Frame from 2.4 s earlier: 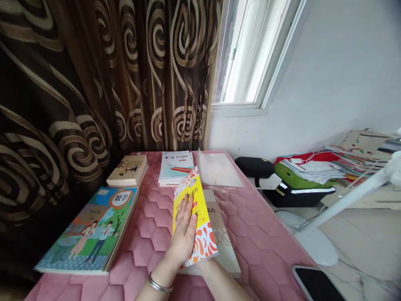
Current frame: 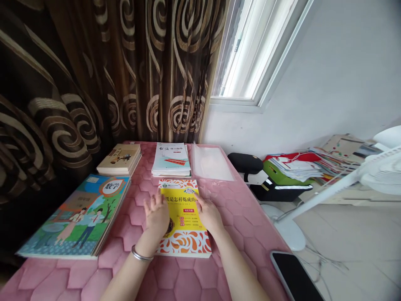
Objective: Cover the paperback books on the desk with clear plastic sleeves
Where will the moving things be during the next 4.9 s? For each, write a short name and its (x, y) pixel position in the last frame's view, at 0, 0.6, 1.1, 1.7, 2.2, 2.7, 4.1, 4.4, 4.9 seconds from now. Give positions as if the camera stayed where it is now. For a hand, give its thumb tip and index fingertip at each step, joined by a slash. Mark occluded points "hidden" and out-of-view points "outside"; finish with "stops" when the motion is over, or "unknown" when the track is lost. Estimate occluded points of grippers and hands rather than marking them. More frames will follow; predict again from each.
left hand: (161, 208)/(166, 196) (180, 187)/(175, 178) (182, 237)/(183, 214) (201, 239)/(199, 218) (199, 250)/(212, 236) (203, 253)/(210, 239) (163, 214)/(158, 199) (162, 213)/(157, 203) (171, 211)/(165, 205)
right hand: (198, 202)/(194, 193) (198, 202)/(195, 193) (198, 202)/(195, 193) (198, 203)/(195, 194) (197, 201)/(193, 194) (167, 208)/(164, 196) (193, 215)/(196, 203) (198, 212)/(197, 210) (203, 212)/(199, 210)

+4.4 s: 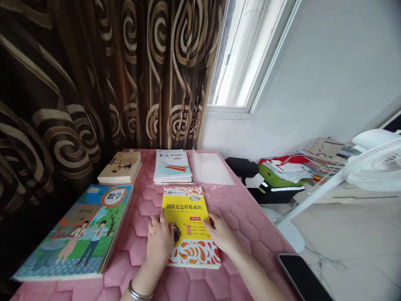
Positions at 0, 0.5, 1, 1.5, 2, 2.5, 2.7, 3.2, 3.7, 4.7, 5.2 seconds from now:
yellow paperback book: (187, 224) (187, 224) (188, 218) (193, 212) (191, 207) (191, 205) (188, 221) stops
clear plastic book sleeve: (188, 224) (188, 224) (191, 218) (196, 212) (193, 207) (193, 205) (189, 221) (190, 224) (183, 213) (185, 200) (186, 197)
left hand: (168, 222)/(162, 212) (178, 219)/(171, 214) (178, 216)/(174, 210) (176, 216)/(174, 213) (173, 218)/(170, 210) unknown
right hand: (204, 219)/(202, 217) (209, 219)/(205, 217) (206, 214)/(207, 208) (206, 207)/(205, 199) (203, 200)/(200, 195) (199, 213)/(187, 207) (192, 236)/(180, 232) (192, 252)/(182, 244) (199, 216)/(192, 222) (183, 209)/(178, 203) (189, 253)/(181, 235)

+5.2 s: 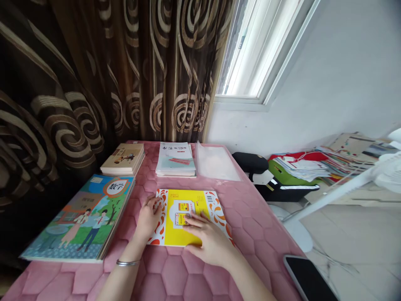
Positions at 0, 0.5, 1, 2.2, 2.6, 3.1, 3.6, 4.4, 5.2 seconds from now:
clear plastic book sleeve: (187, 191) (186, 188) (185, 187) (187, 184) (188, 177) (185, 177) stops
left hand: (159, 205)/(161, 199) (157, 201)/(159, 198) (167, 232)/(173, 220) (158, 170)/(156, 170) (164, 176)/(163, 174) (158, 186)/(157, 179) (161, 192)/(158, 180) stops
right hand: (188, 247)/(180, 229) (189, 244)/(181, 231) (191, 230)/(187, 229) (175, 215)/(170, 201) (175, 215)/(170, 201) (175, 217)/(170, 204) stops

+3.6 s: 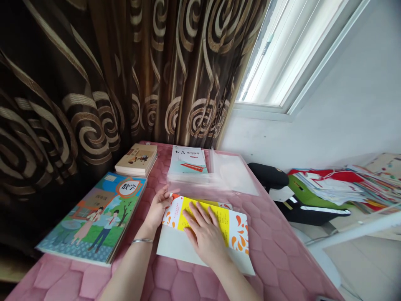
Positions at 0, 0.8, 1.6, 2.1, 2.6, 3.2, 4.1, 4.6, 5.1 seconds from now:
right hand: (187, 227)/(182, 212) (189, 226)/(183, 212) (189, 226)/(183, 212) (217, 208)/(221, 193) (230, 204)/(239, 193) (233, 204)/(240, 189) (232, 203)/(236, 192) (233, 206)/(232, 205) (232, 205)/(231, 207)

